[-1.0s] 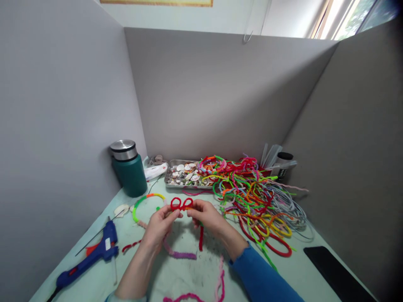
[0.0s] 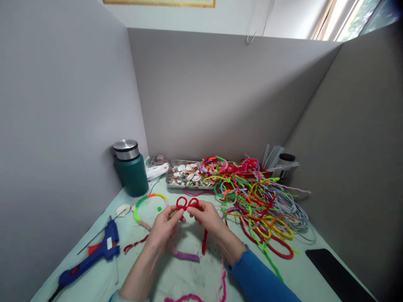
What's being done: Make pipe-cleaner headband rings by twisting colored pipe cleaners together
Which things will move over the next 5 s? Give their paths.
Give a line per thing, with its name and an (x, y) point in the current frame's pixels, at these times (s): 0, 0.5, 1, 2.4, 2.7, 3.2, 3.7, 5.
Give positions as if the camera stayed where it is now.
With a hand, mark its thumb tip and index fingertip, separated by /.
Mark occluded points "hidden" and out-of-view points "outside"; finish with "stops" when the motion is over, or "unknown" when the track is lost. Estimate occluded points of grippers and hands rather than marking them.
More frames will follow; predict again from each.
multicolored headband with red bow: (186, 207) (180, 208) (181, 207) (184, 188) (182, 191) (186, 193) (189, 194) (179, 189)
stack of colorful wrapped headbands: (214, 165) (214, 165) (214, 165) (214, 165) (214, 165) (210, 166) hidden (179, 162)
left hand: (184, 209)/(184, 210) (179, 206)/(178, 212) (180, 207)/(178, 205) (169, 201)/(169, 199) (167, 200)/(172, 201) (169, 201)/(175, 206) (172, 203)/(177, 208) (162, 202)/(171, 204)
right hand: (188, 208)/(189, 212) (189, 213)/(190, 218) (190, 210)/(189, 214) (195, 200)/(194, 203) (193, 203)/(192, 207) (218, 166)/(212, 161) unknown

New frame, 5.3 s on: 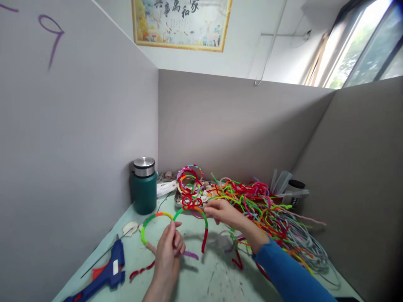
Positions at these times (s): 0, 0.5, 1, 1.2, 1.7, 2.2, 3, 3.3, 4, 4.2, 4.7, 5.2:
multicolored headband with red bow: (191, 209) (195, 179) (190, 166) (193, 170) (193, 172) hidden hidden hidden hidden hidden hidden hidden
pale pink and magenta pipe cleaners: outside outside outside outside outside outside (222, 258) (219, 257) (235, 246) (242, 240) (240, 257) (244, 262)
bare gray headband: hidden hidden hidden hidden hidden hidden hidden hidden hidden hidden (304, 238) (327, 235)
left hand: (174, 221)/(181, 224) (179, 223)/(179, 221) (184, 224)/(185, 226) (184, 224)/(186, 226) (188, 226)/(190, 229) (193, 231)/(192, 241) (204, 241)/(198, 256) (206, 245)/(199, 259) (254, 253)/(244, 252) (256, 253)/(246, 244) (247, 260)/(241, 267) (250, 265)/(242, 269)
right hand: (205, 207)/(204, 214) (205, 181)/(203, 186) (198, 169)/(196, 172) (201, 173)/(200, 176) (200, 175)/(200, 172) (222, 231)/(217, 230) (236, 269)/(239, 272) (232, 269)/(233, 270) (242, 259)/(239, 257) (255, 251)/(250, 250) (317, 249)/(315, 252) (340, 228)/(335, 231)

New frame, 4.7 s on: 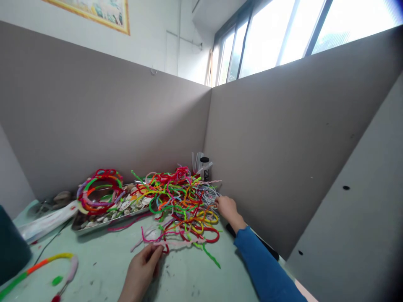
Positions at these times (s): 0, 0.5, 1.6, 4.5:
pale pink and magenta pipe cleaners: (166, 244) (167, 252) (166, 238) (146, 224)
bare gray headband: (211, 198) (219, 190) (125, 223) hidden
left hand: (166, 245)/(165, 254) (167, 248)/(165, 255) (142, 239)/(143, 251) unknown
right hand: (217, 202)/(217, 204) (223, 182)/(222, 185) (162, 241)/(161, 238) (182, 176)/(182, 174)

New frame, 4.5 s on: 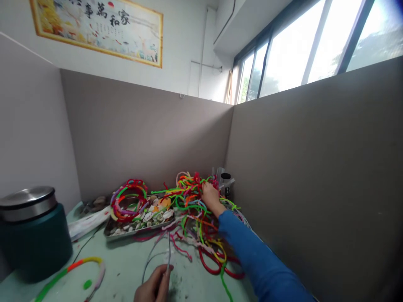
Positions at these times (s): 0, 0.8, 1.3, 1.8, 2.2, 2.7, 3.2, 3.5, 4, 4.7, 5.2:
bare gray headband: hidden hidden (159, 249) (161, 249) (155, 249) (151, 259) (158, 279) (158, 279) (158, 279) (158, 279) (163, 277)
orange pipe cleaner: hidden hidden hidden hidden (166, 242) (171, 251) (165, 257) (167, 246) (173, 237) (168, 234) (170, 226)
right hand: (202, 192)/(202, 190) (200, 203)/(199, 196) (200, 215)/(198, 214) (184, 240)/(178, 237) (177, 244)/(169, 241) (179, 246)/(174, 251) (170, 255)/(169, 257) (182, 237)/(181, 241) (201, 213)/(202, 217) (199, 208)/(200, 209) (175, 222)/(173, 214)

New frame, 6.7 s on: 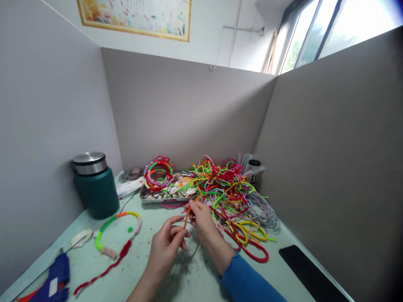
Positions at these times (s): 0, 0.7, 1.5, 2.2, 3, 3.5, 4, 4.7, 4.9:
bare gray headband: (191, 248) (179, 244) (179, 246) (181, 247) (179, 246) (180, 246) (183, 246) (179, 247) (179, 247)
orange pipe cleaner: (188, 216) (187, 227) (155, 267) (154, 277) (152, 282) (153, 283) (181, 231) (157, 275) (153, 285)
left hand: (187, 228)/(184, 218) (173, 217)/(176, 221) (173, 220)/(177, 225) (178, 225)/(177, 232) (176, 225)/(176, 232) (183, 231)/(178, 239) (181, 231)/(182, 238) (175, 224)/(173, 231) (175, 225)/(173, 235)
right hand: (190, 199)/(186, 208) (182, 210)/(179, 220) (180, 224)/(179, 230) (178, 222)/(177, 224) (180, 220)/(176, 222) (182, 230)/(180, 233) (184, 225)/(183, 228) (178, 224)/(178, 228) (178, 225)/(180, 229)

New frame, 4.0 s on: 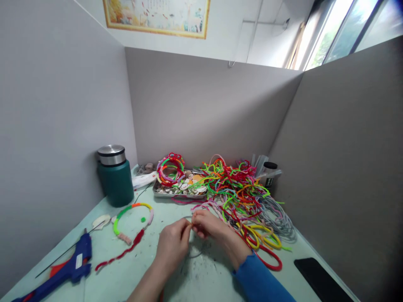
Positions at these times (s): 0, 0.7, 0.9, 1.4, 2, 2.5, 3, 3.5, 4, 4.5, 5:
orange pipe cleaner: (191, 226) (168, 265) (164, 274) (165, 270) (161, 292) (171, 259) (174, 260) (166, 291) (174, 258) (170, 265) (173, 260)
left hand: (192, 226)/(192, 234) (186, 218)/(183, 226) (186, 220)/(184, 229) (185, 219)/(185, 226) (190, 223)/(188, 230) (190, 218)/(191, 226) (188, 220)/(191, 224) (190, 225)/(192, 229) (188, 218)/(192, 225) (192, 219)/(193, 226) (189, 219)/(188, 219)
right hand: (194, 221)/(194, 224) (189, 219)/(189, 223) (189, 221)/(190, 225) (190, 220)/(186, 216) (189, 216)/(192, 221) (194, 206)/(193, 213) (191, 210)/(194, 218) (192, 211)/(196, 219) (189, 211)/(192, 219) stops

